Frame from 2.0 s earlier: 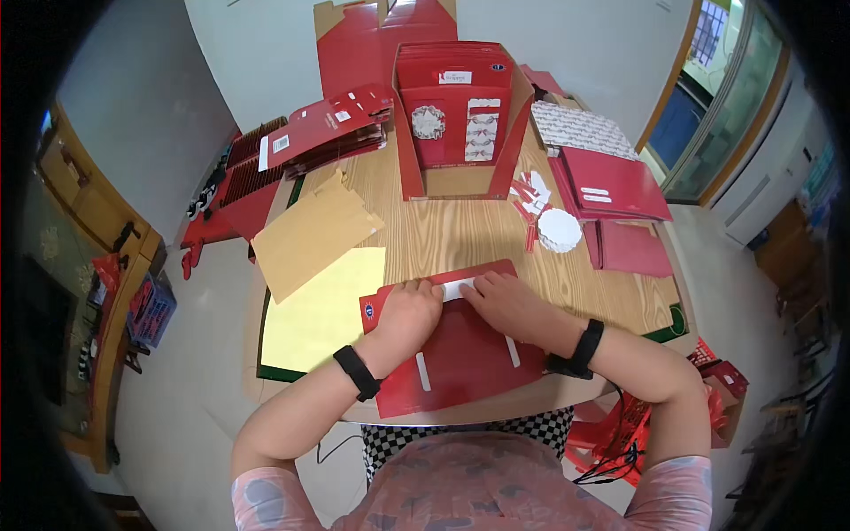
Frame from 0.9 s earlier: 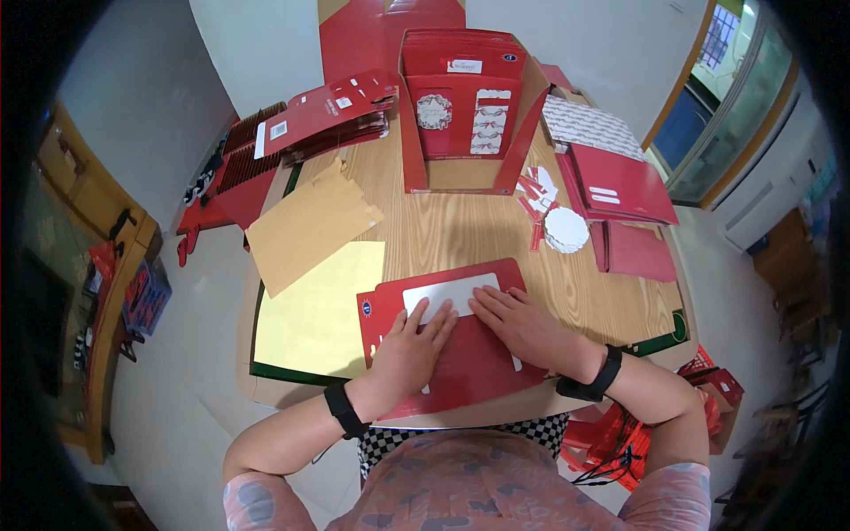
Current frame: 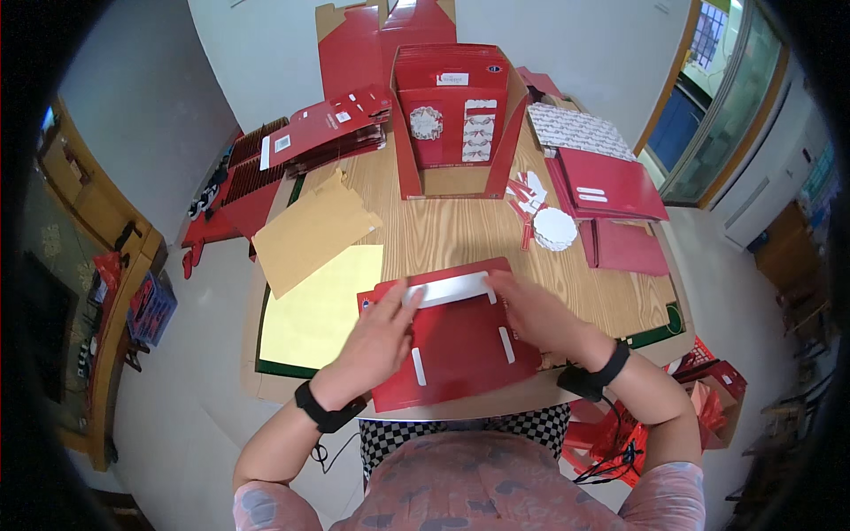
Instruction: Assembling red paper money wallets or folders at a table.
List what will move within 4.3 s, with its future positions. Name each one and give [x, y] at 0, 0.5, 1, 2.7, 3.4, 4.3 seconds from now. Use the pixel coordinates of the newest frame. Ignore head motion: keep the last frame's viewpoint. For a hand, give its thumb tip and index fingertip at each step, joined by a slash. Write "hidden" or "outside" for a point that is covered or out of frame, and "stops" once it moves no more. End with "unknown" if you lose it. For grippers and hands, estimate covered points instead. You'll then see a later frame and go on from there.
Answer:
red die-cut money wallet cards with white flaps: [452, 332] [452, 332] [452, 339] [478, 342] [469, 343] [469, 345]
left hand: [399, 333]/[417, 289] [362, 344]/[347, 310] [366, 346]/[355, 311] [382, 318]/[376, 286] [407, 302]/[400, 282] [430, 316]/[434, 293]
right hand: [506, 311]/[482, 281] [542, 315]/[537, 301] [531, 318]/[526, 312] [525, 270]/[516, 260] [500, 314]/[495, 299] [484, 311]/[472, 293]

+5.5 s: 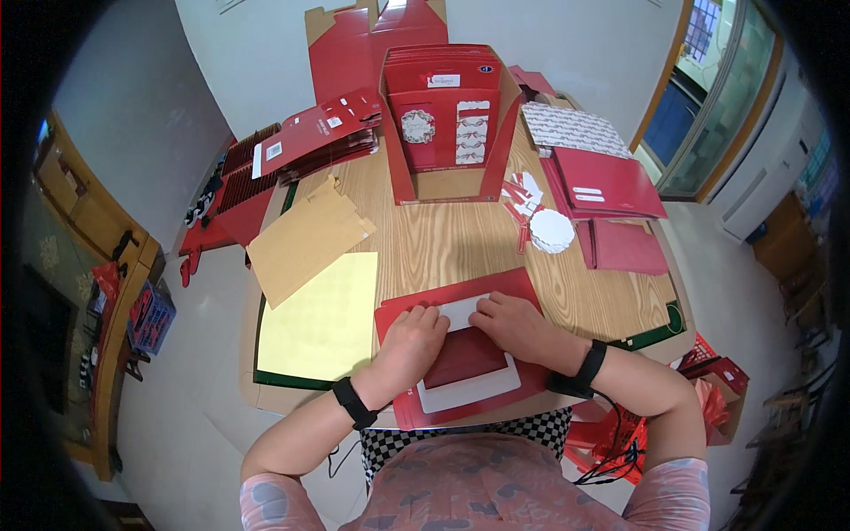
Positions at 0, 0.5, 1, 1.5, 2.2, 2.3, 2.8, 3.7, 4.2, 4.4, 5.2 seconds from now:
left hand: [432, 333]/[434, 329] [421, 360]/[425, 347] [431, 385]/[453, 347] [418, 390]/[435, 353] [426, 323]/[426, 305] [428, 325]/[427, 306] [430, 323]/[430, 304] [422, 377]/[442, 338] [404, 372]/[415, 327] [368, 370]/[361, 331] [375, 360]/[362, 333]
right hand: [484, 328]/[477, 321] [490, 339]/[478, 326] [496, 353]/[469, 332] [505, 353]/[474, 335] [476, 310]/[471, 300] [478, 311]/[472, 300] [482, 314]/[475, 303] [507, 347]/[481, 322] [519, 346]/[496, 313] [552, 333]/[540, 297] [552, 343]/[546, 317]

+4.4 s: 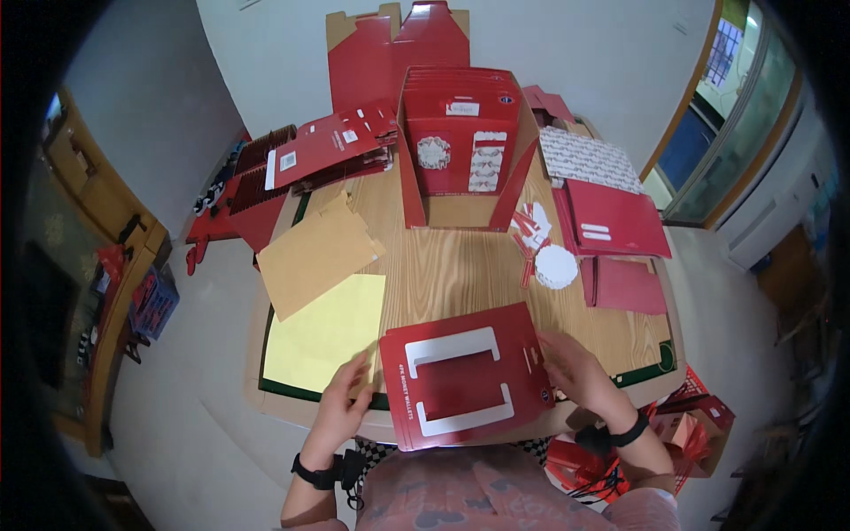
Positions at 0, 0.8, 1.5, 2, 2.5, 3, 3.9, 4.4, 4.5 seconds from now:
red die-cut money wallet cards with white flaps: [464, 377] [461, 379] [459, 381] [457, 365] [443, 374] [435, 385] [424, 371] [429, 391] [430, 390]
left hand: [369, 387]/[365, 351] [377, 378]/[366, 350] [381, 362]/[375, 344] [361, 367]/[360, 354] [359, 363]/[339, 320] [367, 363]/[358, 323] unknown
right hand: [545, 367]/[537, 333] [545, 373]/[541, 349] [541, 375]/[537, 351] [538, 351]/[540, 320] [542, 342]/[542, 312] [539, 352]/[536, 318] [518, 324]/[515, 304] [511, 355]/[492, 351] [509, 356]/[490, 356]

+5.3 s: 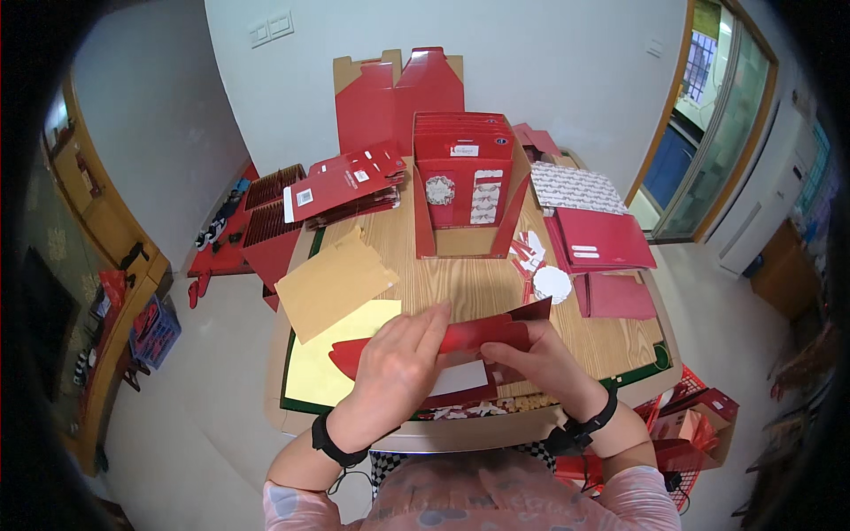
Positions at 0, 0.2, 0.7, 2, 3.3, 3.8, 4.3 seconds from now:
red die-cut money wallet cards with white flaps: [452, 357] [451, 361] [454, 362] [458, 374] [469, 394] stops
left hand: [437, 353]/[445, 303] [443, 358]/[453, 307] [446, 364]/[463, 317] [476, 369]/[477, 330] [452, 378]/[459, 339] [451, 381]/[458, 345] [460, 383]/[463, 347]
right hand: [482, 345]/[472, 340] [482, 347]/[474, 341] [491, 353]/[483, 345] [505, 354]/[496, 345] [493, 371]/[487, 335] [493, 374]/[488, 340] [491, 379]/[485, 341]

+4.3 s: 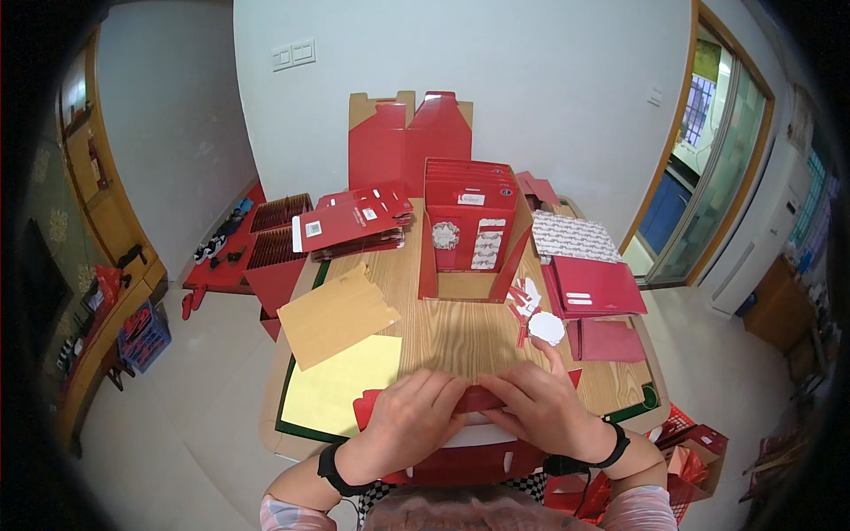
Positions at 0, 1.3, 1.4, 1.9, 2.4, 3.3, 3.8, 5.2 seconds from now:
left hand: [459, 416]/[463, 383] [454, 421]/[459, 390] [454, 423]/[459, 390] [423, 414]/[424, 384] [434, 418]/[435, 389] [404, 418]/[415, 383] [425, 422]/[443, 391] [448, 418]/[453, 394]
right hand: [487, 413]/[484, 378] [480, 415]/[479, 388] [480, 416]/[479, 389] [486, 408]/[483, 376] [474, 411]/[469, 386] [477, 411]/[469, 379] [472, 422]/[459, 391] [468, 412]/[463, 390]

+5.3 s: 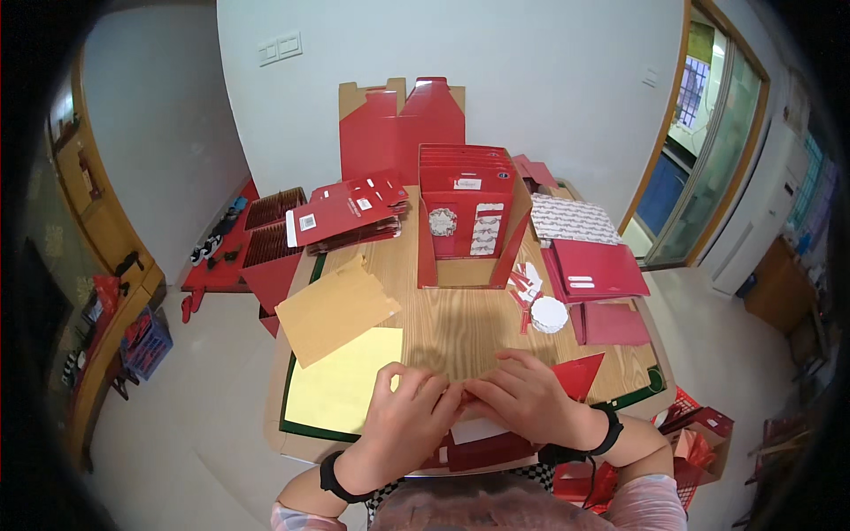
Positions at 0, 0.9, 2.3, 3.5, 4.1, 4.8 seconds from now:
red die-cut money wallet cards with white flaps: [486, 421] [462, 415] [459, 432] [467, 438] [458, 429] [501, 273]
left hand: [453, 410]/[458, 386] [424, 404]/[423, 379] [449, 425]/[465, 394] [460, 429]/[471, 396] [415, 424]/[421, 400] [415, 404]/[390, 352]
right hand: [474, 404]/[469, 382] [497, 397]/[491, 370] [499, 423]/[504, 401] [499, 424]/[494, 396] [516, 415]/[504, 401] [556, 321]/[559, 315]

